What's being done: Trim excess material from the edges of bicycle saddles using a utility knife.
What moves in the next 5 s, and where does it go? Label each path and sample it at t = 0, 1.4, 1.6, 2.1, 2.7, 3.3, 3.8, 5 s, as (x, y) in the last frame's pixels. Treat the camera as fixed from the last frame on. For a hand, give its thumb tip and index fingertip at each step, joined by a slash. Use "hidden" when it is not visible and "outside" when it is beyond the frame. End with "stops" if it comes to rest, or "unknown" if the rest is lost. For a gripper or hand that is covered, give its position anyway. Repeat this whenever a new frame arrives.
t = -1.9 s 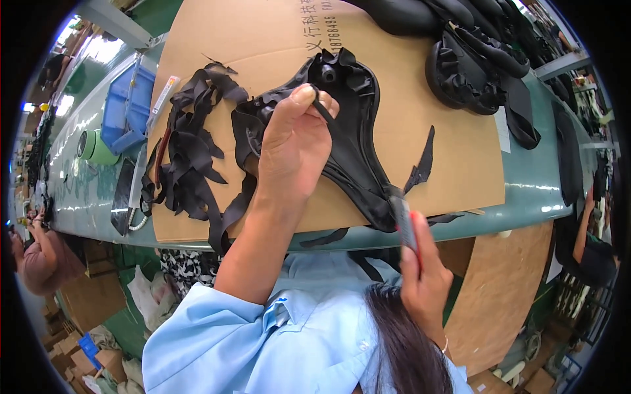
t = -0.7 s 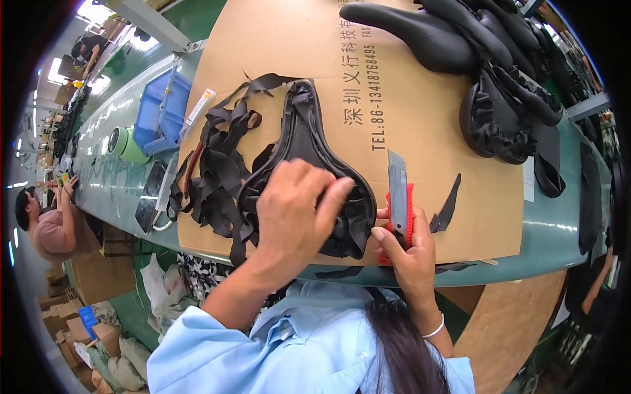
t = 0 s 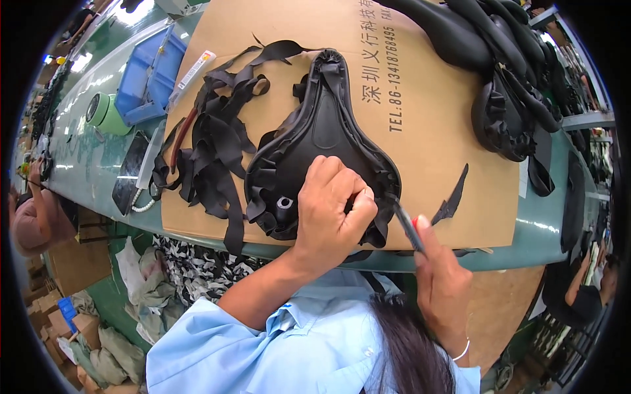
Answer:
red utility knife: (412, 234) (421, 170) (413, 199) (424, 191) (460, 180) (439, 253) (450, 204) (483, 210)
black bicycle saddle: (320, 158) (345, 139) (355, 129) (329, 127) (376, 207) (422, 242) (370, 244) hidden
black bicycle saddle: (449, 32) (449, 32) (449, 32) (449, 32) (449, 32) (449, 32) (449, 32) (357, 73)
short black trim strip: hidden (398, 87) (405, 14) hidden hidden hidden hidden hidden
long black trim strip: hidden hidden hidden hidden hidden (362, 86) (327, 77) hidden
left hand: (360, 192)/(354, 197) (414, 103)/(391, 103) outside/(398, 22) (388, 124)/(387, 118) (358, 130)/(342, 134) outside (341, 138)/(328, 76) (460, 146)/(493, 122)
right hand: (420, 256)/(420, 212) (420, 183)/(426, 142) (416, 214)/(423, 172) (426, 206)/(421, 167) (458, 194)/(448, 158) (439, 279)/(449, 239) (414, 231)/(469, 191) (469, 207)/(480, 194)

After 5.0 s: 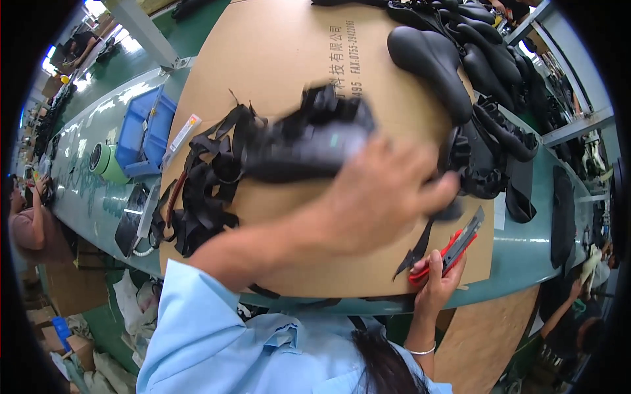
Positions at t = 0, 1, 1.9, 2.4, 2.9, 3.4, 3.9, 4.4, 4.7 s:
red utility knife: (452, 251) (368, 238) (375, 288) (412, 319) (383, 304) (424, 297) (402, 302) (384, 304) (362, 311)
black bicycle saddle: (315, 143) (305, 213) (308, 225) (304, 241) (308, 240) (311, 233) (331, 237) (327, 240) (327, 242)
left hand: (414, 204)/(445, 178) (345, 246)/(336, 241) (337, 265)/(327, 265) (324, 323)/(326, 315) (331, 263)/(327, 258) (347, 261)/(340, 257) (377, 255)/(371, 250) (382, 249)/(374, 240) (395, 242)/(385, 236)
right hand: (435, 251)/(449, 236) (352, 260)/(372, 232) (392, 310)/(383, 281) (401, 332)/(417, 307) (389, 316)/(373, 298) (438, 314)/(425, 289) (408, 312)/(419, 281) (389, 311)/(396, 279) (367, 316)/(378, 281)

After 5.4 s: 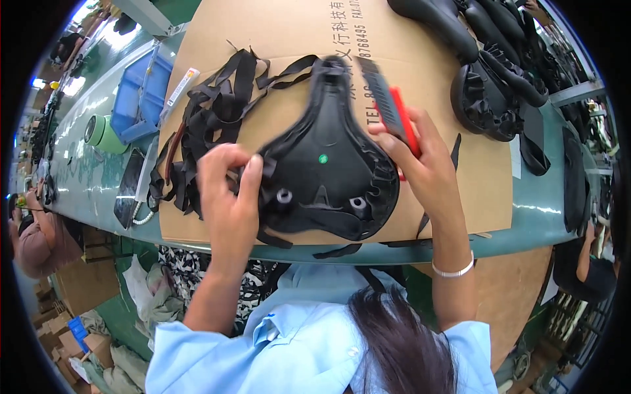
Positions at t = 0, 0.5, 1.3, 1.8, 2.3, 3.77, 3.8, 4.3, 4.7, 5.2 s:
red utility knife: (394, 118) (431, 202) (410, 217) (411, 151) (416, 156) (409, 188) (410, 190) (411, 204) (422, 199) (417, 217)
black bicycle saddle: (328, 167) (313, 166) (306, 169) (310, 138) (319, 121) (319, 136) (321, 137) (324, 130) (327, 124) (325, 241)
black trim strip: hidden hidden hidden (368, 93) (324, 84) hidden hidden hidden hidden hidden
long black trim strip: hidden hidden hidden hidden hidden (367, 143) (369, 144) (369, 129) (341, 89) (303, 116)
left hand: (252, 150)/(248, 151) (375, 172)/(360, 177) (350, 164)/(343, 175) (359, 104)/(339, 113) (303, 50)/(304, 67) (366, 126)/(360, 121) (365, 131)/(360, 124) (370, 104)/(353, 103) (317, 50)/(323, 62) (270, 37)/(297, 87)
right hand: (388, 138)/(391, 118) (433, 211)/(439, 175) (421, 241)/(414, 195) (429, 177)/(412, 135) (431, 181)/(416, 132) (415, 195)/(403, 161) (415, 198)/(405, 164) (409, 215)/(409, 175) (424, 217)/(428, 175) (435, 238)/(414, 194)

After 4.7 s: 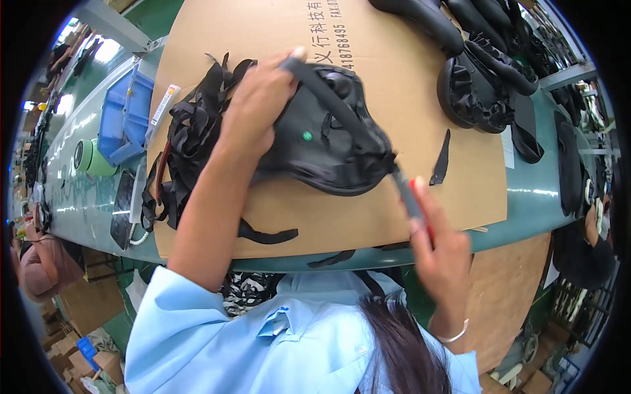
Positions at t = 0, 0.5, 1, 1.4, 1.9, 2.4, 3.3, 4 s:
red utility knife: (414, 205) (409, 224) (432, 217) (515, 155) (465, 204) (463, 193) (387, 175) (403, 197)
black bicycle saddle: (314, 136) (315, 260) (339, 247) (303, 66) hidden hidden hidden hidden
black bicycle saddle: (424, 14) (424, 14) (424, 14) (424, 14) (423, 3) (350, 106) (308, 165) (310, 166)
long black trim strip: (327, 97) (283, 133) (286, 97) (265, 94) stops
left hand: (299, 61)/(307, 72) (246, 57)/(277, 108) (270, 104)/(257, 80) (264, 41)/(265, 43) (398, 18)/outside (362, 108)/(370, 107) (355, 176)/(342, 184) (345, 187)/(334, 196)
right hand: (417, 223)/(419, 180) (428, 243)/(405, 202) (395, 244)/(439, 197) (481, 147)/(506, 126) (450, 203)/(464, 190) (448, 197)/(461, 178) (373, 207)/(391, 162) (406, 216)/(401, 176)

